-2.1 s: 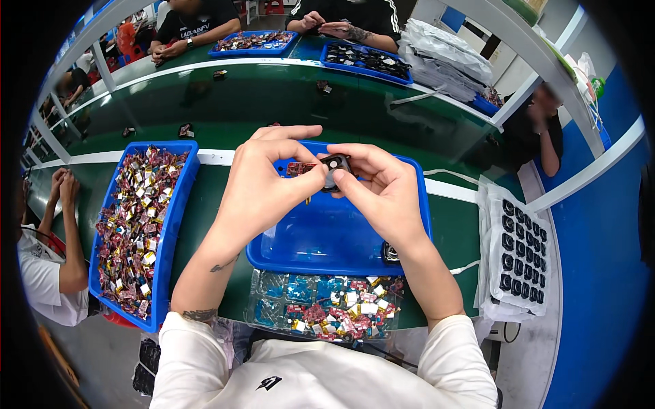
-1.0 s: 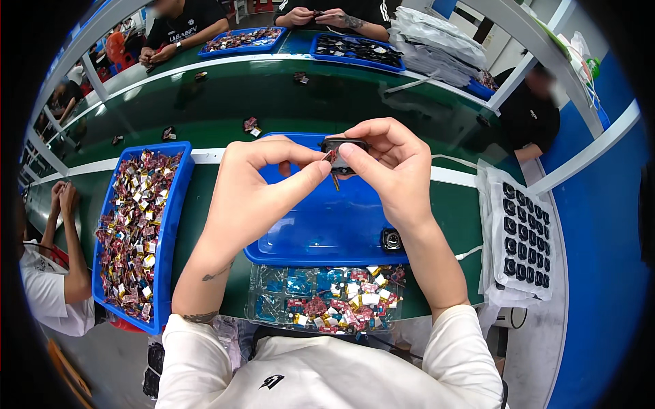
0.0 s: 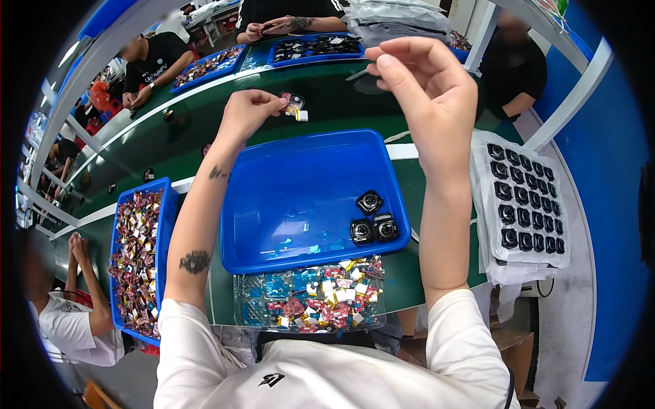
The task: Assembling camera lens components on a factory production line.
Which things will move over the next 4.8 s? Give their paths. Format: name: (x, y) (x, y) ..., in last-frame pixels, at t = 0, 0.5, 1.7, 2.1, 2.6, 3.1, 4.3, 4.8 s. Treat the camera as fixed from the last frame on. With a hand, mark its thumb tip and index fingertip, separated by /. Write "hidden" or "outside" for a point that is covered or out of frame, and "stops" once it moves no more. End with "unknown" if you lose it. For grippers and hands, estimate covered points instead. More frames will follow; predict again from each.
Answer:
black camera housing: (296, 103) (291, 129) stops
red circuit board with battery: (291, 106) (199, 150) stops
black camera housing: (369, 202) (369, 202) (369, 202) (369, 202) (369, 202) (369, 202) (363, 175) (277, 134)
red circuit board with battery: hidden hidden (279, 178) (271, 171) (246, 169) (238, 169) (227, 181) (225, 164)
left hand: (285, 105)/(280, 108) (305, 112)/(290, 123) (266, 189)/(263, 182) (269, 187)/(261, 174) (272, 168)/(271, 164) (263, 165)/(267, 161) (254, 182)/(258, 178) (247, 158)/(250, 158)
right hand: (378, 61)/(379, 53) (411, 57)/(395, 61) (296, 177)/(301, 172) (286, 162)/(278, 154) (279, 148)/(264, 138) (274, 141)/(280, 147) (362, 195)/(368, 181) (271, 129)/(273, 113)

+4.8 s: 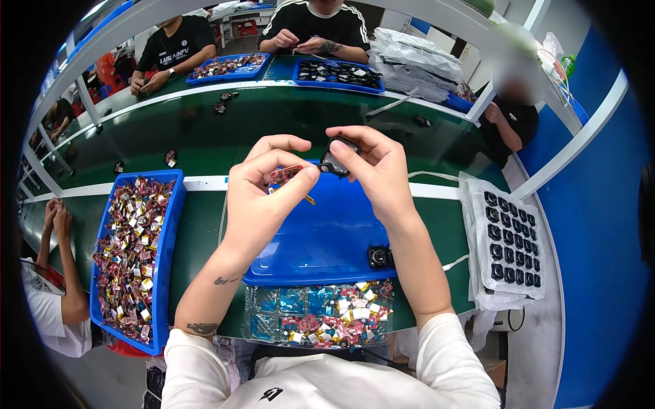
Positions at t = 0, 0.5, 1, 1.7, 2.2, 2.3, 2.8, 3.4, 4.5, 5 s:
black camera housing: (339, 157) (320, 166) (317, 170) (327, 166) (335, 168) (335, 169) (332, 165) (337, 130) (310, 153) (310, 153)
red circuit board with battery: (287, 174) (283, 170) (281, 170) (309, 165) (320, 170) (322, 170) (319, 163) (331, 134) (309, 154) (309, 154)
red circuit board with battery: hidden hidden hidden hidden hidden hidden hidden hidden (360, 297) (349, 209)
left hand: (313, 174)/(314, 174) (307, 169)/(307, 167) (304, 167)/(303, 168) (308, 165)/(306, 161) (317, 183)/(316, 179) (319, 181)/(317, 177) (317, 170)/(312, 164) (331, 127)/(321, 136) (357, 297)/(349, 291) (337, 183)/(320, 188)
right hand: (331, 151)/(332, 135) (323, 168)/(316, 144) (319, 171)/(313, 149) (334, 155)/(328, 144) (331, 161)/(333, 151) (331, 162)/(335, 153) (330, 162)/(336, 155) (435, 118)/(430, 115) (383, 162)/(382, 173) (359, 220)/(351, 175)

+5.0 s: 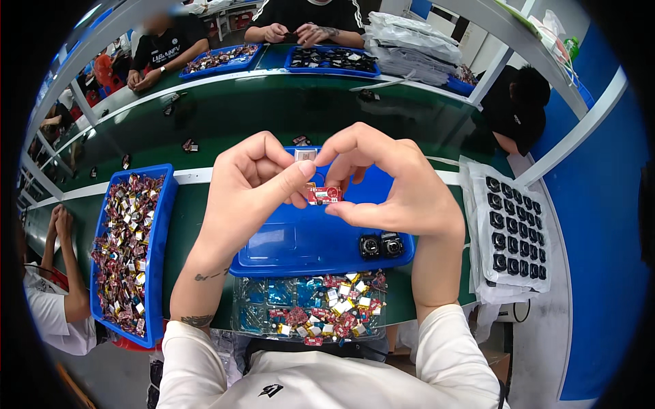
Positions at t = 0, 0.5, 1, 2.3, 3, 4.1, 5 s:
black camera housing: (392, 244) (392, 244) (392, 244) (392, 244) (392, 244) (404, 215) (294, 139)
red circuit board with battery: (324, 194) (320, 179) (319, 174) (269, 165) (259, 164) (267, 177) (248, 154)
left hand: (311, 167)/(294, 173) (296, 182)/(312, 166) (291, 186)/(291, 174) (295, 164)/(293, 165) (292, 167)/(291, 165) (302, 181)/(300, 181) (274, 149)/(274, 146)
right hand: (335, 206)/(324, 157) (334, 183)/(339, 167) (333, 179)/(338, 153) (319, 156)/(319, 150) (338, 168)/(356, 174) (394, 225)/(408, 225) (291, 146)/(288, 138)

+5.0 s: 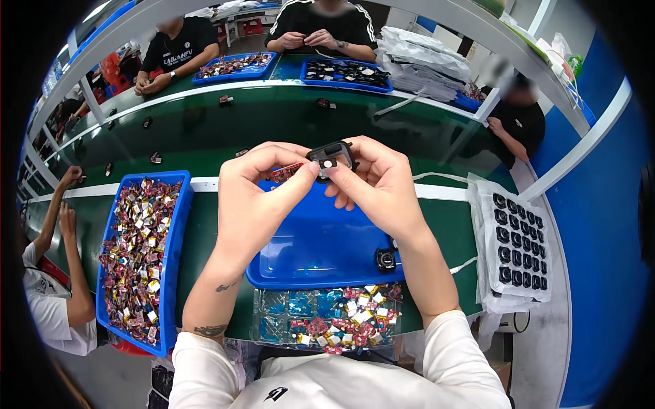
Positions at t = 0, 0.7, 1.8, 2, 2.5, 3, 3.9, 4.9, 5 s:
black camera housing: (333, 161) (323, 169) (339, 166) (348, 167) (348, 167) (273, 118) hidden (312, 157) (312, 157)
red circuit board with battery: (287, 172) (287, 171) (325, 159) (333, 166) (332, 165) (261, 124) hidden (310, 158) (310, 158)
left hand: (313, 169)/(312, 166) (311, 165)/(310, 164) (320, 170)/(316, 158) (329, 179)/(324, 169) (324, 173)/(318, 158) (265, 119)/(262, 113) (342, 233)/(343, 221) (349, 208)/(355, 196) (349, 208)/(354, 194)
right hand: (330, 167)/(325, 158) (320, 173)/(318, 164) (342, 156)/(337, 144) (345, 158)/(345, 148) (342, 167)/(345, 155) (458, 126)/(428, 142) (368, 264)/(383, 238) (376, 208)/(374, 164) (377, 205)/(376, 160)

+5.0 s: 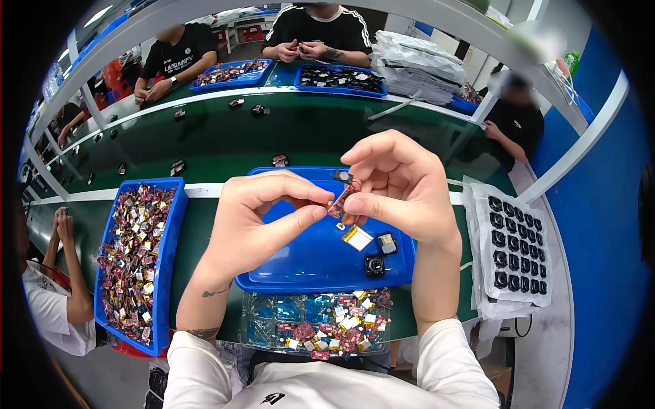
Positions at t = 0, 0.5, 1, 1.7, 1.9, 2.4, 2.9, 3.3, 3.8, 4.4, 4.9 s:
black camera housing: (387, 243) (387, 243) (387, 243) (387, 243) (387, 243) (384, 236) (381, 228) (299, 180) (299, 179) (303, 178) (315, 169)
red circuit board with battery: (342, 200) (318, 182) (303, 202) (268, 190) (262, 189) (256, 199) (258, 209) (260, 189) (264, 181) (285, 175) (304, 171)
left hand: (319, 210)/(324, 196) (314, 209)/(311, 202) (310, 215)/(306, 196) (308, 191)/(303, 187) (304, 187)/(303, 185) (302, 198)/(302, 194) (305, 207)/(304, 208) (297, 182)/(298, 179) (296, 170)/(298, 171) (301, 174)/(302, 166) (303, 177)/(303, 170)
right hand: (345, 207)/(343, 161) (334, 185)/(342, 139) (325, 197)/(318, 171) (333, 176)/(333, 177) (323, 180)/(321, 186) (357, 218)/(337, 188) (381, 230)/(382, 220) (311, 180)/(301, 156) (309, 175)/(300, 154) (317, 165)/(313, 155) (326, 156)/(319, 143)

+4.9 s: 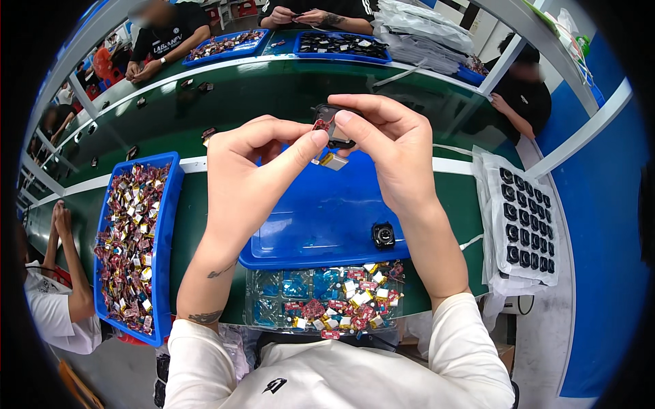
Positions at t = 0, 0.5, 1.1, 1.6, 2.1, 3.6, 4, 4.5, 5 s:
black camera housing: (336, 126) (338, 126) (312, 126) (289, 125) stops
red circuit board with battery: (322, 127) (324, 124) (310, 128) (290, 126) stops
red circuit board with battery: hidden hidden hidden hidden (374, 281) (325, 148) (302, 154) (285, 153) (296, 167)
left hand: (315, 139)/(315, 132) (316, 131)/(312, 127) (309, 119)/(294, 122) (366, 233)/(362, 223) (371, 285)/(371, 278) (320, 164)/(313, 155) (321, 158)/(325, 149) (308, 154)/(303, 154) (325, 176)/(322, 177)
right hand: (342, 115)/(334, 101) (340, 129)/(333, 109) (444, 89)/(437, 78) (457, 97)/(440, 100) (418, 130)/(406, 132) (346, 144)/(344, 123) (336, 145)/(326, 124) (336, 141)/(332, 135) (337, 145)/(337, 149)

